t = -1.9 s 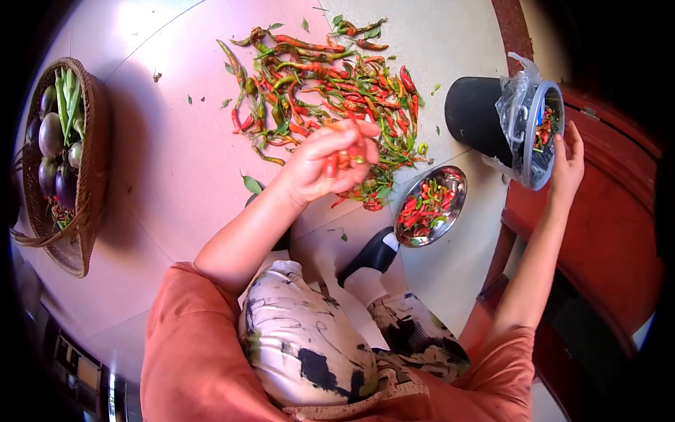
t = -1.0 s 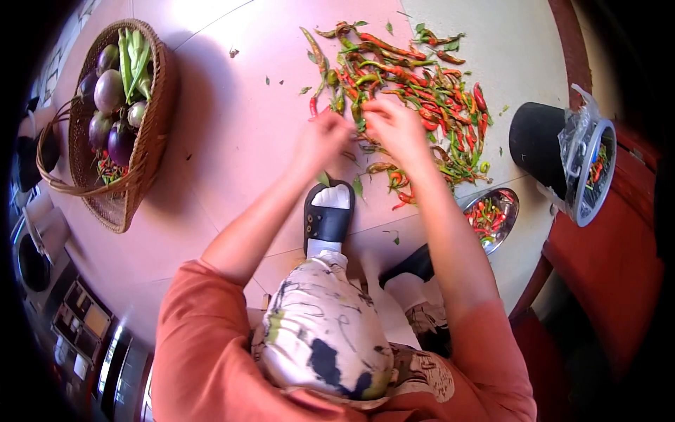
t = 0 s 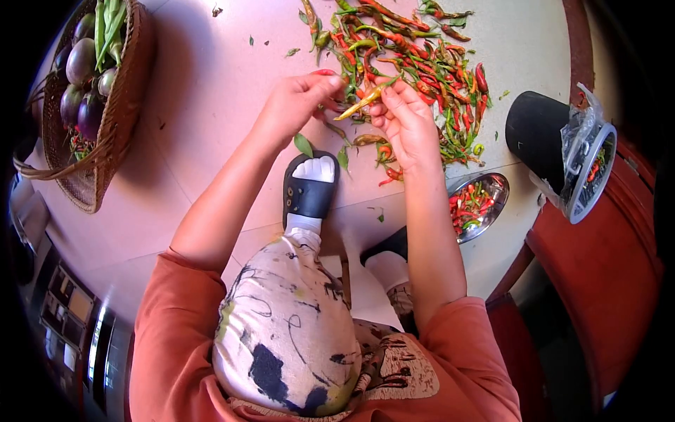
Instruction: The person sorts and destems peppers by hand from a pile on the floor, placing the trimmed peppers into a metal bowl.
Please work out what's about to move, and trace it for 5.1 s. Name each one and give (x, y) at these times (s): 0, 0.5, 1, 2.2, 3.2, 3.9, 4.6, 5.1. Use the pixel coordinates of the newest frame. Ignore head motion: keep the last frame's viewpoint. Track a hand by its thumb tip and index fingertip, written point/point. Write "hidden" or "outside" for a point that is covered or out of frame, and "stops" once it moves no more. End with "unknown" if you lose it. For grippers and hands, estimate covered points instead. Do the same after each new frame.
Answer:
yellow-green pepper: (360, 103) (359, 119) (328, 117) hidden (317, 122) (313, 146) (320, 159) hidden
small orange-red pepper: hidden (365, 100) (365, 100) (365, 96) (342, 123) (326, 129) hidden hidden
left hand: (339, 83)/(345, 91) (354, 123)/(356, 110) (336, 126)/(334, 117) (342, 111)/(345, 109) (343, 121)/(342, 119) (317, 121)/(327, 123) (340, 173)/(332, 167) (353, 118)/(344, 119)
right hand: (385, 92)/(379, 84) (381, 113)/(375, 114) (348, 132)/(333, 135) (365, 101)/(368, 97) (355, 131)/(352, 126) (364, 145)/(359, 135) (348, 162)/(343, 166) (358, 107)/(365, 103)

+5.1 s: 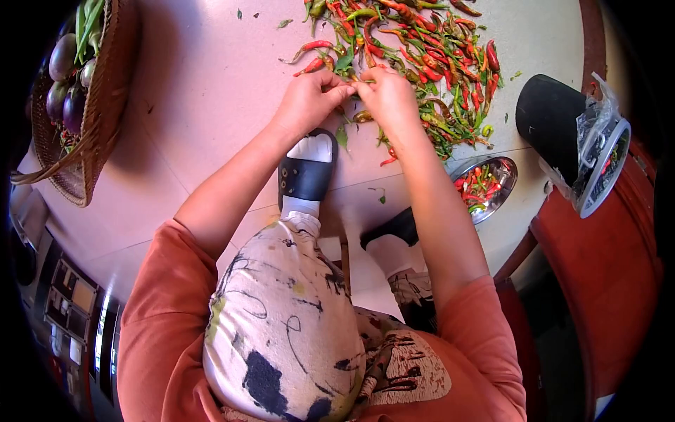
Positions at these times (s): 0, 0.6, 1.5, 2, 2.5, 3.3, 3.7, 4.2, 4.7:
yellow-green pepper: hidden hidden (318, 127) (316, 134) (306, 135) (290, 136) (284, 127) (308, 121) hidden
small orange-red pepper: hidden hidden hidden hidden hidden (305, 133) (298, 124) (319, 121) hidden
thin orange pepper with green stem: (355, 83) (357, 96) (341, 111) (348, 105) (359, 130) (320, 116) (307, 112) (325, 108) hidden
slender orange-red pepper: hidden hidden (338, 86) (338, 86) (338, 86) (338, 86) (344, 93) (348, 85) (345, 156)
left hand: (352, 92)/(342, 94) (351, 89)/(357, 93) (332, 89)/(355, 101) (341, 102)/(348, 105) (352, 125)/(348, 129) (310, 111)/(334, 94) (293, 84)/(331, 93) (294, 71)/(345, 87) (294, 77)/(387, 90)
right hand: (358, 81)/(365, 76) (359, 105)/(360, 115) (393, 81)/(382, 76) (360, 102)/(363, 92) (372, 131)/(374, 126) (485, 104)/(484, 91) (351, 95)/(359, 87) (365, 90)/(359, 87) (346, 152)/(356, 133)

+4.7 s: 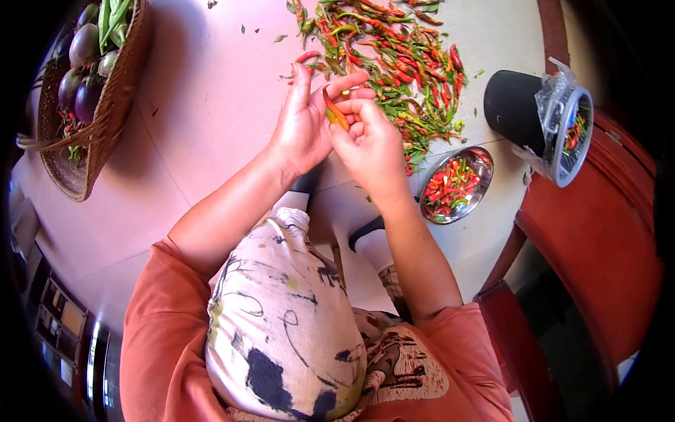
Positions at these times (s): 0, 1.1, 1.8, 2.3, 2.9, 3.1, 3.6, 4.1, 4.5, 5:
slender orange-red pepper: (335, 113) (577, 384) hidden hidden hidden hidden hidden hidden hidden hidden
curved red pepper: hidden hidden hidden hidden hidden (389, 142) (405, 140) (418, 137) (405, 144) (412, 144)
left hand: (295, 66)/(365, 77) (589, 347)/(584, 325) (559, 303)/(553, 309) (489, 182)/(472, 187) (354, 142)/(360, 150) (364, 144)/(369, 151) (383, 120)/(391, 126) (423, 144)/(421, 131) (418, 133)/(424, 132) (411, 127)/(415, 123)
right hand: (335, 125)/(342, 111) (578, 338)/(576, 325) (546, 362)/(549, 360) (609, 181)/(621, 180) (393, 148)/(394, 144) (385, 145)/(396, 143) (422, 136)/(421, 125) (437, 135)/(435, 131) (458, 141)/(453, 137) (430, 135)/(421, 134)

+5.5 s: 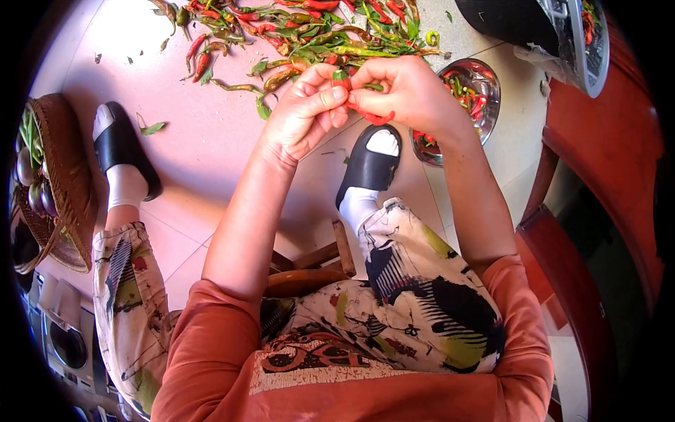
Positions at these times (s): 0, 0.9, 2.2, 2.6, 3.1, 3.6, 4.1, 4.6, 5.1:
curved red pepper: (359, 109) (333, 107) (318, 109) hidden hidden hidden hidden hidden hidden
long yellow-green pepper: (361, 52) (361, 52) (349, 74) (366, 66) (354, 91) (352, 93) (351, 122) (318, 112) (307, 102)
left hand: (337, 88)/(338, 74) (329, 89)/(335, 85) (316, 58)/(332, 54) (350, 84)/(355, 77) (348, 94)/(343, 81) (330, 95)/(332, 87) (343, 127)/(337, 122) (319, 118)/(323, 120) (326, 108)/(320, 111)

